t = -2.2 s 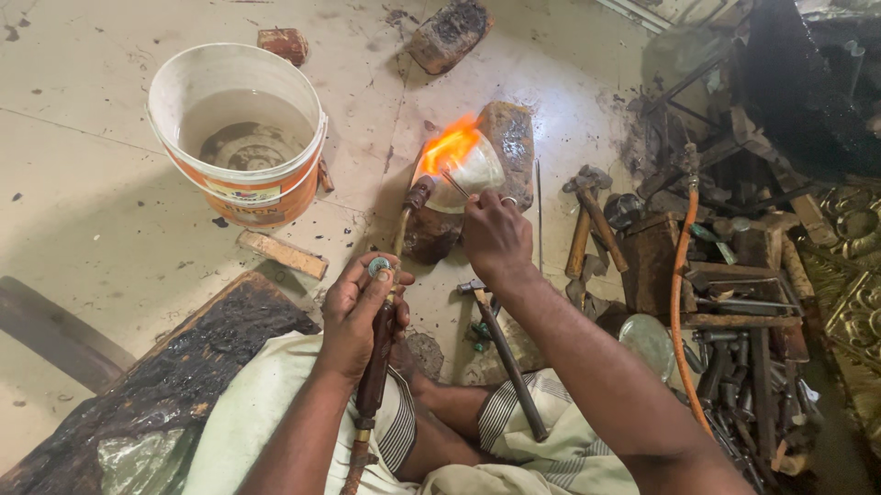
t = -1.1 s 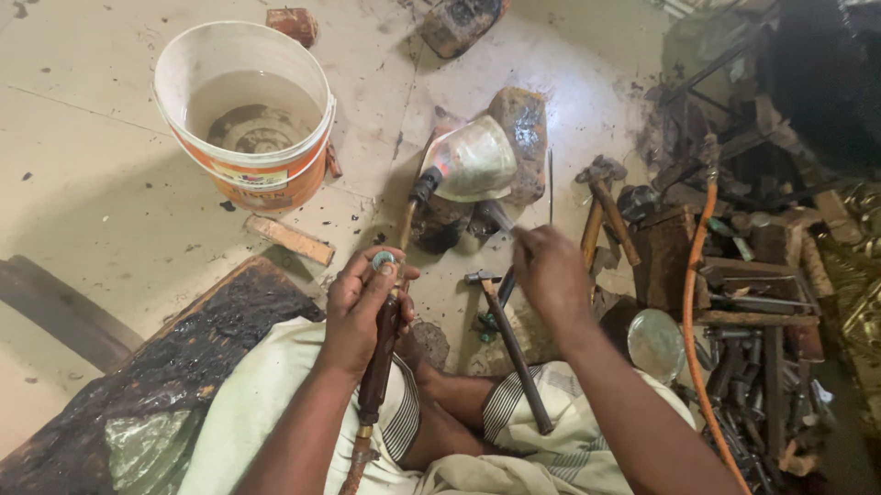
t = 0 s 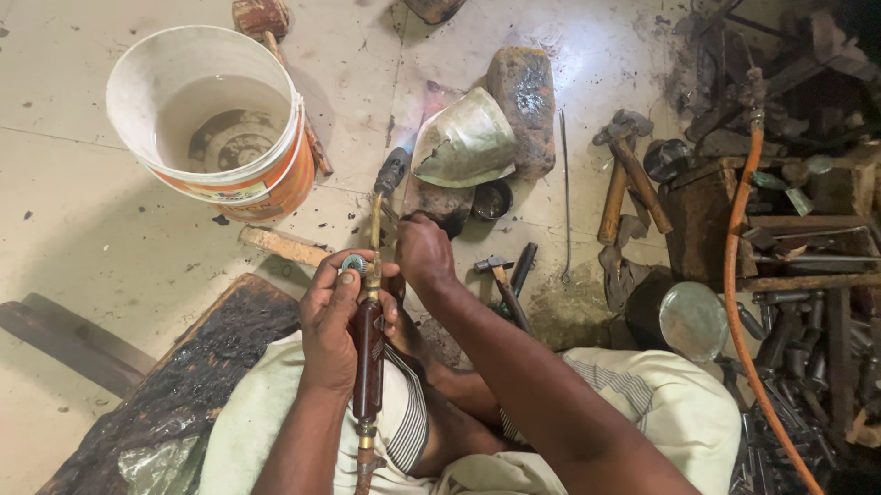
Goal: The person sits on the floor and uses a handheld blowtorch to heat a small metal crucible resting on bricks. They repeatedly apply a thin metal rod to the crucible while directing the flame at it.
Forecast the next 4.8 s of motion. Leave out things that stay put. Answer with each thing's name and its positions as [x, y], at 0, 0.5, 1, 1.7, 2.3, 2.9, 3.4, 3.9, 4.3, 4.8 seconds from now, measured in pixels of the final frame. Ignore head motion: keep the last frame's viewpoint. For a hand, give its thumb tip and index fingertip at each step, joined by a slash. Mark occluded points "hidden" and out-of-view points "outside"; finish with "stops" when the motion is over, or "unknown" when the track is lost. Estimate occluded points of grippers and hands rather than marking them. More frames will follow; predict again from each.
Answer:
metal tweezers: [392, 217] [514, 219] [522, 212] [533, 202] [510, 208] [502, 209] [524, 209] [508, 208] [503, 204] [474, 169]
left hand: [350, 272]/[367, 257] [356, 271]/[373, 255] [358, 271]/[372, 255] [360, 276]/[375, 260] [363, 273]/[377, 256] stops
right hand: [401, 242]/[399, 235] [527, 239]/[523, 232] [520, 206]/[518, 210] [547, 222]/[541, 210] [522, 215]/[518, 207] [518, 219]/[517, 211] [540, 223]/[538, 212] [515, 215]/[514, 205] [523, 218]/[523, 208] [499, 200]/[493, 182]

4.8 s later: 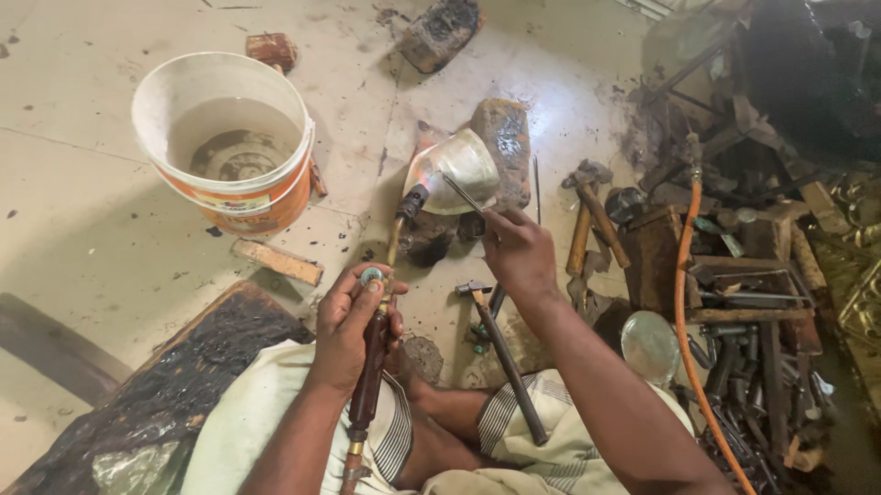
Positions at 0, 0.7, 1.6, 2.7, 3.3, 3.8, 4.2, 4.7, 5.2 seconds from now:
blowtorch with brown handle: [383, 304] [376, 306] [373, 311] [373, 313] [381, 314] [384, 322] [387, 318] [388, 302] [380, 310]
metal tweezers: [468, 198] [446, 190] [438, 187] [501, 206] [557, 302] [535, 305] [526, 314] stops
long thin metal rod: [538, 199] [538, 199] [538, 199] [538, 199] [538, 199] [538, 199] [538, 199] [549, 217] [572, 218]
left hand: [376, 283]/[387, 269] [372, 284]/[385, 271] [371, 283]/[383, 273] [370, 286]/[382, 275] [374, 291]/[385, 274] [381, 290]/[389, 281] [389, 296]/[377, 261] [378, 283]/[379, 255] [372, 286]/[376, 261]
right hand: [489, 226]/[483, 211] [464, 225]/[460, 215] [454, 225]/[456, 218] [518, 234]/[520, 219] [561, 318]/[569, 309] [545, 335]/[547, 313] [551, 306]/[558, 289] [544, 279]/[548, 262] [582, 275]/[586, 271]

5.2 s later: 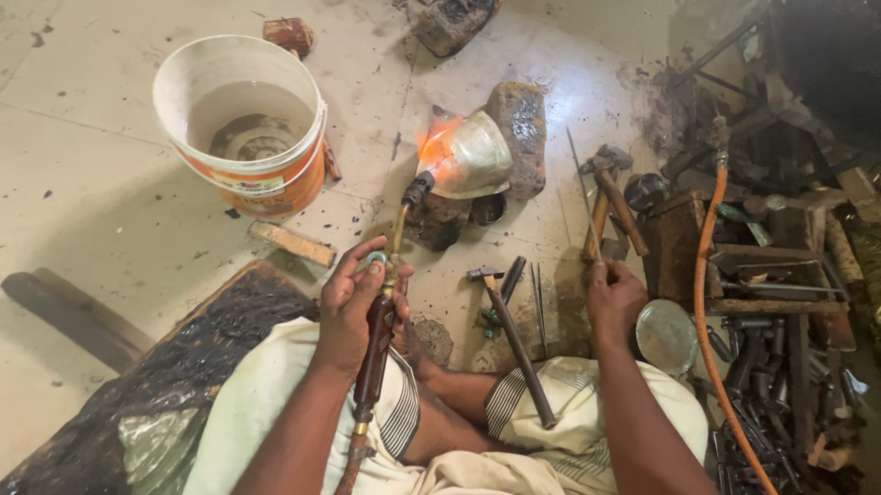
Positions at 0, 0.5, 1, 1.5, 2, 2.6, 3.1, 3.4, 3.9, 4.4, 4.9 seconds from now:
long thin metal rod: [585, 201] [505, 211] [498, 214] [497, 216] [496, 217] [502, 218] [502, 226] [497, 225] stops
right hand: [597, 264]/[602, 260] [581, 270]/[575, 257] [579, 278]/[570, 260] [577, 273]/[568, 262] [575, 275]/[567, 262] [581, 281]/[576, 266] [580, 289]/[576, 275] [575, 286]/[571, 271] stops

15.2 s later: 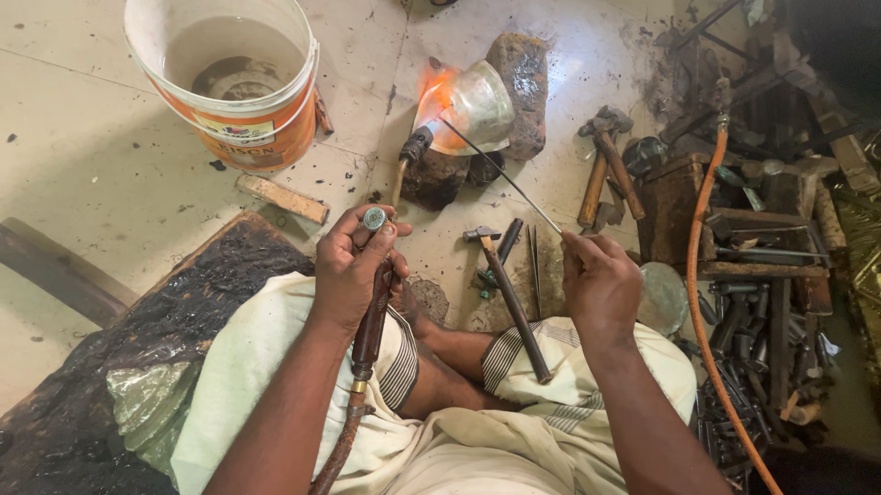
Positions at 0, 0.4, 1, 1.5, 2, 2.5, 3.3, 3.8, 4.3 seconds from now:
long thin metal rod: [501, 175] [504, 176] [503, 175] [503, 162] [501, 163] [498, 162] [485, 183] stops
right hand: [567, 245]/[565, 232] [568, 243]/[566, 231] [573, 238]/[569, 226] [577, 228]/[571, 213] [575, 228]/[569, 213] [573, 226]/[567, 211] [540, 263]/[533, 247] [532, 266]/[526, 254] [529, 263]/[524, 251]

